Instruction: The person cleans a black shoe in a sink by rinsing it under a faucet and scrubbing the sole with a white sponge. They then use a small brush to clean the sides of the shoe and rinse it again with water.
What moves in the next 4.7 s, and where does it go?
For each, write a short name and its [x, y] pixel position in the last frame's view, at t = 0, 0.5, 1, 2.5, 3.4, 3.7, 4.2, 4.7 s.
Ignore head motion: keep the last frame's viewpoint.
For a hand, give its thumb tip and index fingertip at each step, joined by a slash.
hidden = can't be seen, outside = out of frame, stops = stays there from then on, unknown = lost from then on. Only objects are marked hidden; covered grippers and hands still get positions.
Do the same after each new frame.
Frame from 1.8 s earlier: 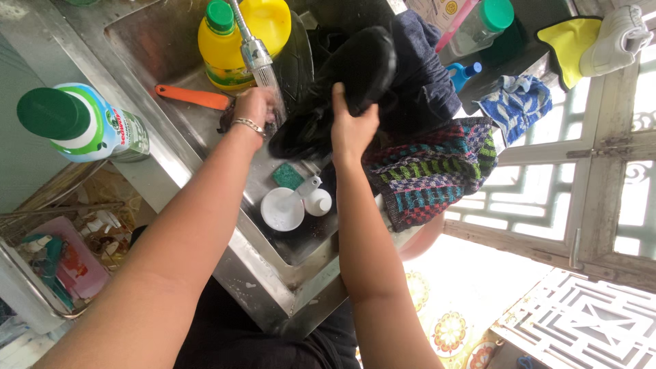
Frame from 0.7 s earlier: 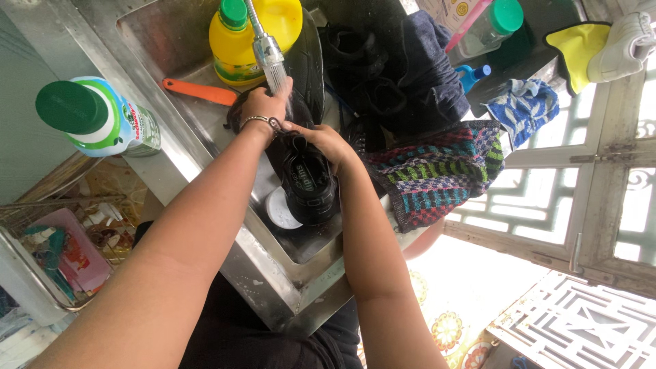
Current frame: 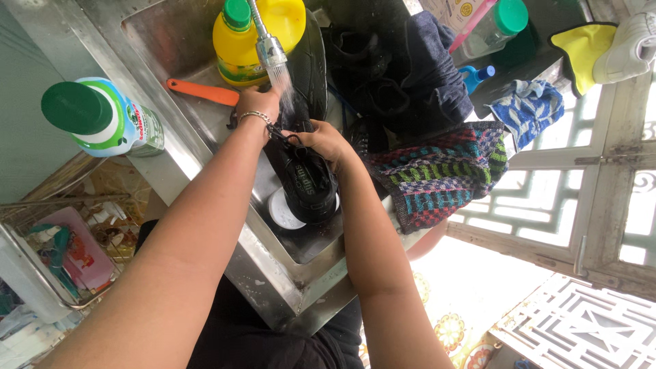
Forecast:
black lace-up shoe: [302, 162] [296, 152] [293, 128] [337, 91] [378, 102] [364, 150] [418, 262] [488, 293]
left hand: [288, 78]/[271, 88] [287, 73]/[260, 83] [288, 75]/[284, 80] [269, 89]/[274, 89] [320, 103]/[303, 110] [316, 123]/[324, 110] [334, 141]/[350, 121] [312, 147]/[305, 135]
right hand: [287, 137]/[289, 134] [287, 131]/[311, 117] [294, 116]/[298, 109] [329, 87]/[341, 88] [370, 100]/[381, 98] [361, 132]/[375, 112] [337, 321]/[387, 231] [462, 312]/[460, 291]

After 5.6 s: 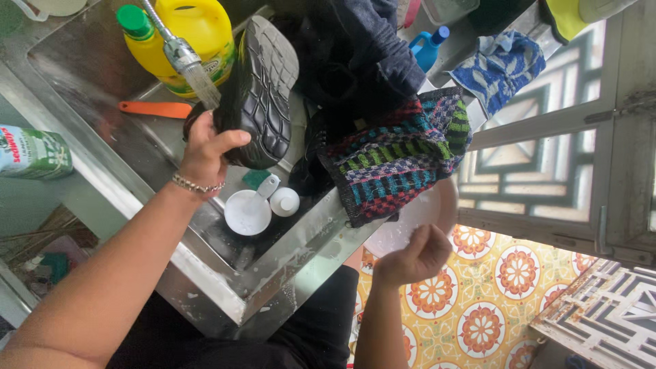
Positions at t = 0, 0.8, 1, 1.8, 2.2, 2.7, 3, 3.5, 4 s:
black lace-up shoe: [258, 92] [314, 90] [302, 87] [21, 206] outside outside [10, 325] outside [113, 308]
small white scrub brush: [261, 149] [261, 149] [261, 149] [237, 133] [251, 146] [237, 125] [260, 207] [274, 228] [231, 224]
left hand: [241, 136]/[241, 107] outside outside outside outside outside [26, 316]/[3, 255] outside/[46, 329] [141, 327]/[130, 267]
right hand: [420, 225]/[421, 226] [301, 100]/[333, 88] [290, 107]/[318, 89] [239, 142]/[244, 132] [268, 175]/[270, 164] [257, 150]/[246, 142] [266, 220]/[270, 217] [273, 240]/[269, 222] [228, 306]/[215, 259]

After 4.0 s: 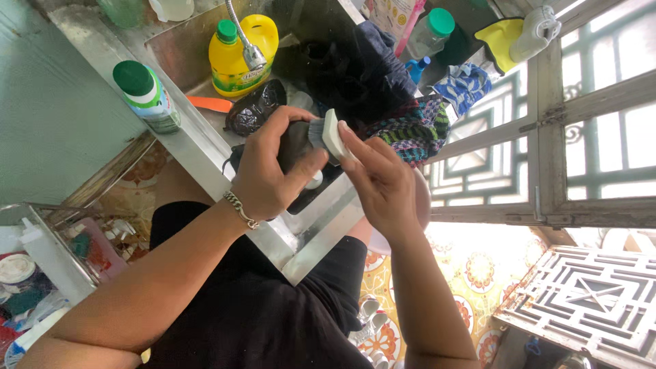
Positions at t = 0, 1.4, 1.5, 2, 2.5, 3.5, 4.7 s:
black lace-up shoe: [292, 149] [313, 151] [311, 146] [303, 135] [295, 165] [317, 176] [319, 175]
small white scrub brush: [330, 135] [336, 131] [318, 148] [306, 150] [330, 159] [321, 183] [320, 191]
left hand: [317, 150]/[310, 121] [329, 164]/[324, 125] [327, 165]/[322, 127] [322, 157]/[308, 112] [310, 170]/[300, 133] [292, 144]/[312, 140] [297, 144]/[317, 148]
right hand: [344, 164]/[345, 129] [341, 156]/[347, 138] [338, 160]/[343, 140] [326, 163]/[332, 142] [336, 174]/[344, 159] [331, 198]/[336, 190] [329, 204]/[333, 194]

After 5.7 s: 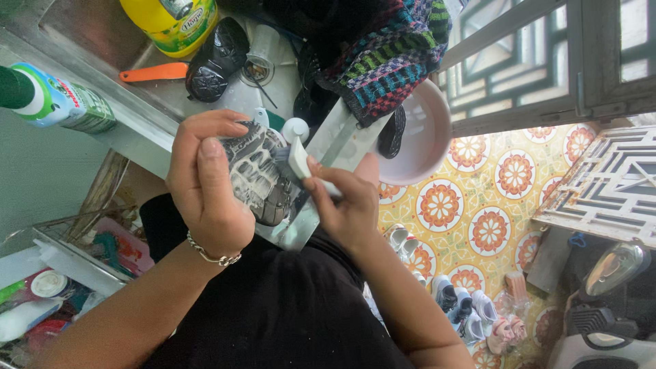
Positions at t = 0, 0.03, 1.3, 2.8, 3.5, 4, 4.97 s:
black lace-up shoe: [258, 172] [257, 171] [244, 163] [221, 183] [162, 218] [198, 221] [228, 220]
small white scrub brush: [300, 162] [289, 171] [276, 203] [291, 153] [262, 136] [267, 121] [269, 154]
left hand: [207, 144]/[239, 136] [207, 143]/[238, 135] [247, 148]/[224, 127] [216, 180]/[175, 181] [107, 267]/[70, 280] [171, 266]/[167, 238] [217, 246]/[200, 215]
right hand: [302, 189]/[307, 181] [299, 197]/[304, 187] [292, 209]/[297, 196] [296, 174]/[296, 161] [277, 150]/[277, 147] [287, 134]/[284, 122] [282, 184]/[279, 173]

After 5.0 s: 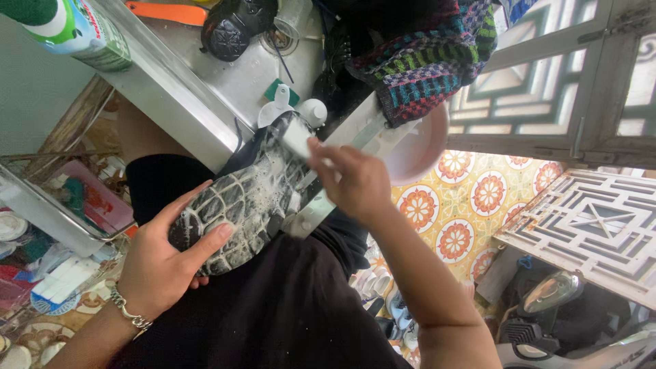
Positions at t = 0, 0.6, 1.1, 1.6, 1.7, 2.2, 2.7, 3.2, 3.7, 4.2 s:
black lace-up shoe: [244, 200] [240, 201] [242, 196] [244, 190] [242, 191] [241, 190] [256, 189] [256, 188] [258, 187] [262, 182]
small white scrub brush: [298, 139] [299, 133] [309, 119] [280, 143] [307, 120] [292, 161] [328, 145] [307, 168] [295, 189] [313, 173]
left hand: [231, 227]/[212, 189] [218, 231]/[205, 190] [217, 233]/[208, 193] [214, 224]/[206, 190] [212, 225]/[205, 193] [212, 218]/[207, 195] [232, 218]/[224, 189] [233, 217]/[225, 187] [236, 213]/[229, 184] [244, 211]/[233, 181]
right hand: [306, 173]/[305, 160] [310, 160]/[311, 144] [313, 144]/[315, 132] [303, 159]/[303, 143] [318, 139]/[320, 125] [314, 182]/[313, 166] [328, 171]/[330, 155] [323, 184]/[324, 167] [317, 202]/[319, 187] [319, 202]/[318, 184]

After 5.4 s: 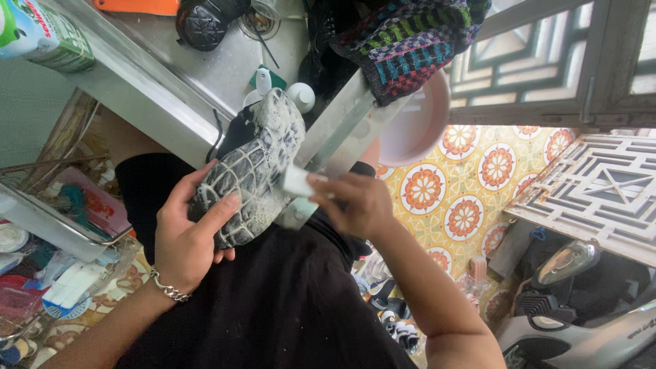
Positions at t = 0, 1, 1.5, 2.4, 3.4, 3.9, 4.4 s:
black lace-up shoe: [251, 172] [264, 155] [262, 163] [261, 161] [259, 153] [259, 164] [263, 161]
small white scrub brush: [298, 182] [257, 203] [275, 159] [283, 149] [268, 186] [293, 162] [283, 200]
left hand: [234, 199]/[223, 169] [263, 225]/[236, 152] [264, 223]/[239, 155] [262, 221]/[236, 154] [271, 219]/[234, 147] [258, 211]/[234, 155] [237, 185]/[240, 154]
right hand: [310, 206]/[305, 190] [287, 209]/[284, 191] [286, 191]/[285, 171] [289, 181]/[289, 161] [292, 204]/[289, 184] [298, 187]/[300, 172] [301, 211]/[299, 193]

